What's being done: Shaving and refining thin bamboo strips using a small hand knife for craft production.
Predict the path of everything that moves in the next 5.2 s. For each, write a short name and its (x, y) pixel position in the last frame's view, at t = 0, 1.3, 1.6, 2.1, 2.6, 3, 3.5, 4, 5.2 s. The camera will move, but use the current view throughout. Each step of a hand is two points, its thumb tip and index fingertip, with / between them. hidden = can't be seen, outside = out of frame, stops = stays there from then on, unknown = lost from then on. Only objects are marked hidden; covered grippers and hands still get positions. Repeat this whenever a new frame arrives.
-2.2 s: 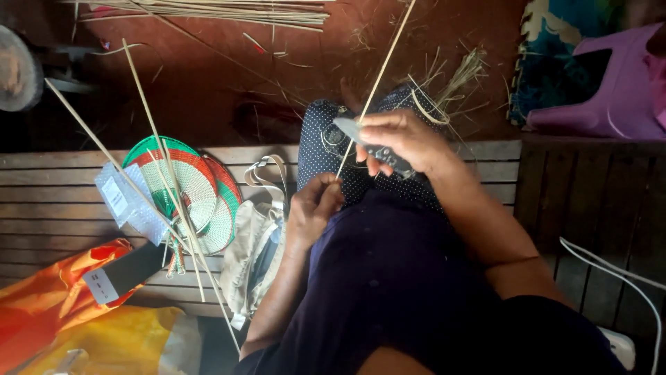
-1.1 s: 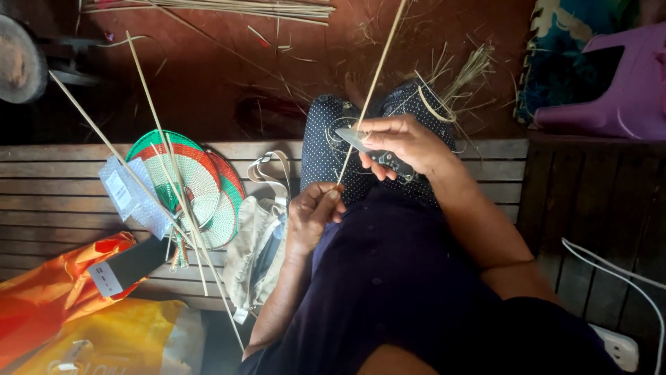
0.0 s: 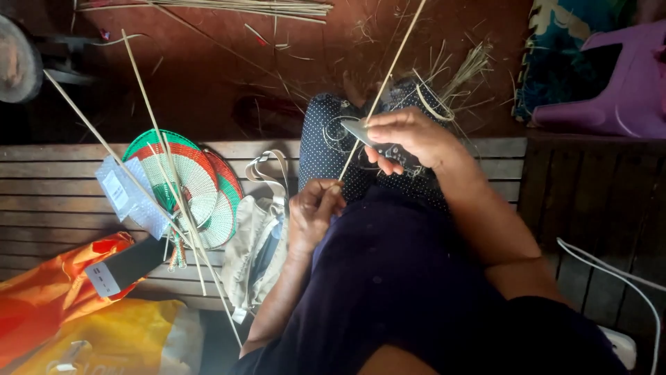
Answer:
small folding knife with black handle: (379, 144) (372, 150) (384, 133) (421, 74) (352, 179) (352, 170) (354, 163) (373, 130) (463, 65)
thin bamboo strip: (381, 91) (378, 86) (381, 89) (375, 105) (350, 84) (360, 85) (358, 88) (365, 88) (360, 107)
left hand: (336, 186)/(342, 185) (333, 187)/(337, 188) (326, 197)/(330, 197) (309, 218)/(312, 214) (318, 179)/(321, 180) (321, 184)/(320, 186) (321, 187)/(321, 186) (321, 192)/(324, 194) (273, 219)/(276, 215)
right hand: (373, 130)/(354, 127) (365, 139)/(347, 135) (377, 114)/(360, 113) (415, 55)/(407, 54) (343, 163)/(326, 152) (341, 157)/(325, 150) (343, 148)/(328, 149) (362, 119)/(348, 118) (464, 22)/(453, 21)

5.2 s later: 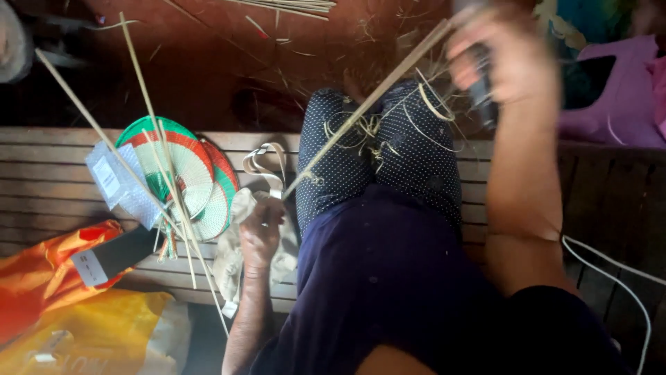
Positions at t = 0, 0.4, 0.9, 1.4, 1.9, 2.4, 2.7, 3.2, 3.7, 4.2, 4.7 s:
small folding knife with black handle: (477, 65) (391, 140) (373, 179) (382, 204) (448, 172) (399, 217) (403, 244) (403, 224) (411, 223) (416, 127) (423, 128)
thin bamboo strip: (369, 104) (299, 91) (395, 105) (402, 121) (285, 123) (378, 139) (404, 159) (441, 163) (444, 80) (456, 59) (435, 45)
left hand: (276, 210)/(280, 206) (303, 175)/(306, 171) (341, 197)/(336, 192) (346, 210)/(346, 201) (288, 195)/(282, 178) (317, 218)/(319, 208) (330, 229)/(337, 215) (346, 229)/(358, 215) (351, 172)/(358, 161) (368, 139)/(370, 138) (354, 138)/(356, 133)
right hand: (480, 23)/(469, 21) (376, 133)/(375, 124) (346, 170)/(346, 172) (362, 196)/(360, 207) (460, 149)/(444, 134) (397, 208)/(378, 204) (389, 237)/(387, 232) (367, 229)/(379, 210) (400, 229)/(386, 218) (403, 106)/(414, 80) (419, 97)/(425, 77)

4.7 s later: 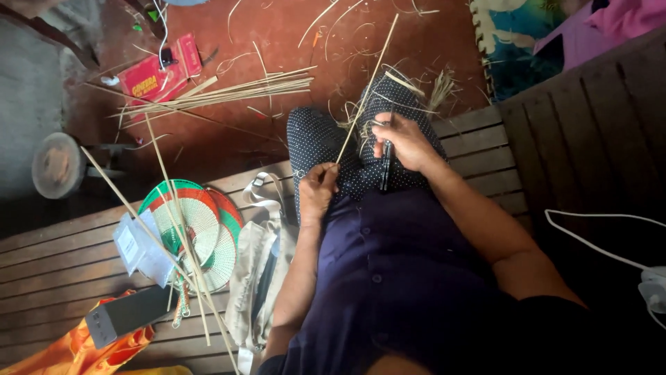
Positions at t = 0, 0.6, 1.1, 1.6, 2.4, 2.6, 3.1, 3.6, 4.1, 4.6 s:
small folding knife with black handle: (387, 152) (388, 152) (386, 152) (389, 151) (378, 148) (390, 149) (415, 166) (383, 206) (387, 209) (412, 195)
thin bamboo strip: (367, 92) (369, 92) (372, 94) (368, 95) (362, 94) (361, 92) (355, 62) (432, 98) (436, 110) (426, 131)
left hand: (335, 170)/(337, 169) (336, 172)/(337, 172) (335, 172)/(336, 173) (334, 170)/(335, 172) (331, 172)/(334, 171) (331, 172)/(333, 173) (320, 166)/(323, 163) (350, 190)/(349, 192) (349, 212)/(351, 209) (341, 233)/(344, 229)
right hand: (372, 128)/(374, 118) (371, 129)/(374, 120) (371, 129)/(374, 120) (373, 129)/(374, 123) (373, 142)/(364, 142) (384, 136)/(375, 132) (406, 141)/(391, 133) (366, 193)/(345, 169) (379, 198)/(359, 183) (401, 179)/(380, 169)

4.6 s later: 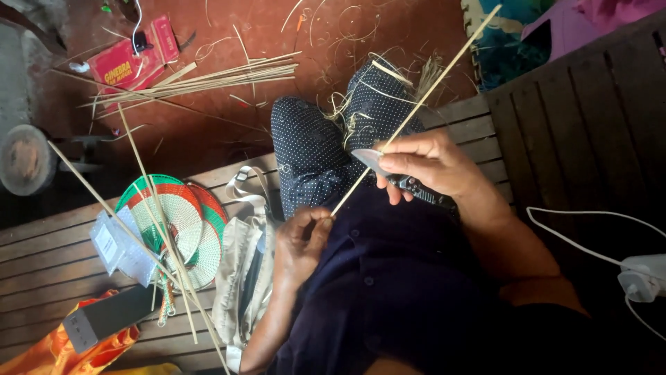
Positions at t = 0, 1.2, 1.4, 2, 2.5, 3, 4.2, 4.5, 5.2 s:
small folding knife with black handle: (400, 178) (381, 190) (382, 186) (406, 164) (389, 181) (413, 153) (369, 201) (368, 202) (388, 175)
thin bamboo strip: (414, 111) (405, 92) (402, 95) (397, 101) (401, 104) (401, 112) (374, 117) (376, 117) (369, 139)
left hand: (329, 218)/(332, 215) (332, 214)/(335, 213) (332, 216)/(334, 214) (332, 220)/(333, 218) (332, 221)/(332, 218) (332, 226)/(333, 225) (341, 198)/(342, 199) (341, 203)/(341, 203) (338, 218)/(339, 214)
right hand: (389, 162)/(367, 152) (372, 178)/(350, 161) (374, 175)/(351, 156) (390, 144)/(368, 128) (380, 170)/(357, 150) (399, 138)/(375, 122) (361, 192)/(336, 173) (365, 194)/(339, 174) (377, 156)/(354, 144)

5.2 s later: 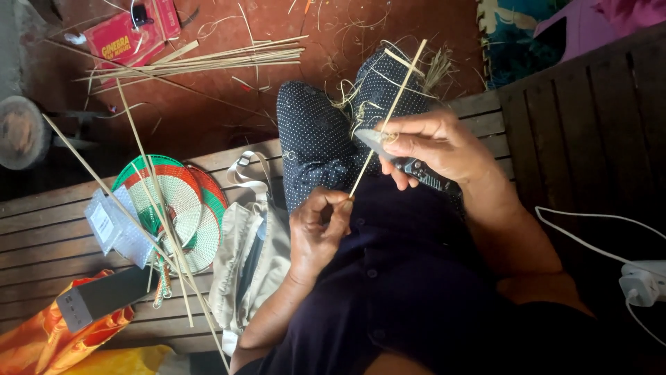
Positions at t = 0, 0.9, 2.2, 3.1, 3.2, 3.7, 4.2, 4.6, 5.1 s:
small folding knife with black handle: (404, 161) (445, 130) (425, 102) (361, 167) (360, 171) (391, 143) (360, 178) (385, 146) (381, 149)
thin bamboo strip: (386, 123) (9, 268) (419, 66) (366, 60) (374, 50) (392, 79) (367, 72) (387, 80) (390, 79)
left hand: (348, 204)/(348, 199) outside (281, 188)/(284, 180) (326, 179)/(322, 175) (327, 180)/(323, 176) (323, 208)/(321, 202) (327, 174)/(332, 176) (322, 184)/(321, 173) (319, 183)/(319, 180)
right hand: (394, 141)/(370, 127) (438, 97)/(423, 79) (415, 72)/(405, 67) (344, 152)/(328, 142) (343, 156)/(324, 145) (376, 121)/(356, 116) (346, 161)/(323, 145) (372, 119)/(350, 111) (365, 124)/(345, 111)

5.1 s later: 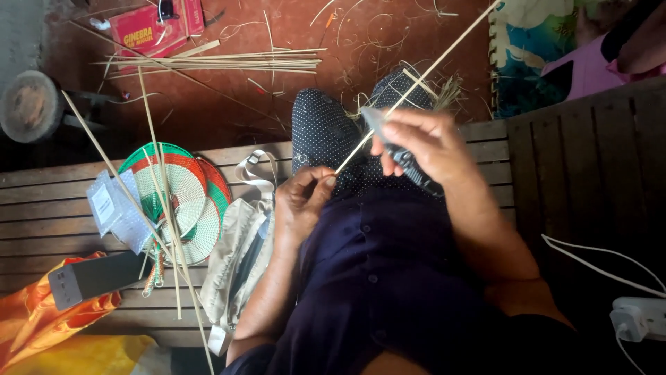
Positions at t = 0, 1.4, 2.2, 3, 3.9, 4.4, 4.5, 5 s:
small folding knife with black handle: (400, 152) (376, 185) (396, 167) (383, 181) (394, 172) (391, 177) stops
thin bamboo strip: (415, 86) (401, 81) (413, 86) (406, 87) (410, 95) (414, 95) (410, 93) (404, 92)
left hand: (334, 179)/(335, 177) (345, 173)/(346, 173) (345, 191)/(345, 188) (345, 191)/(346, 187) (348, 197)/(349, 193) stops
right hand: (387, 126)/(368, 112) (364, 165)/(342, 151) (382, 150)/(364, 143) (372, 166)/(353, 153) (382, 155)/(371, 164) (379, 161)/(360, 156) stops

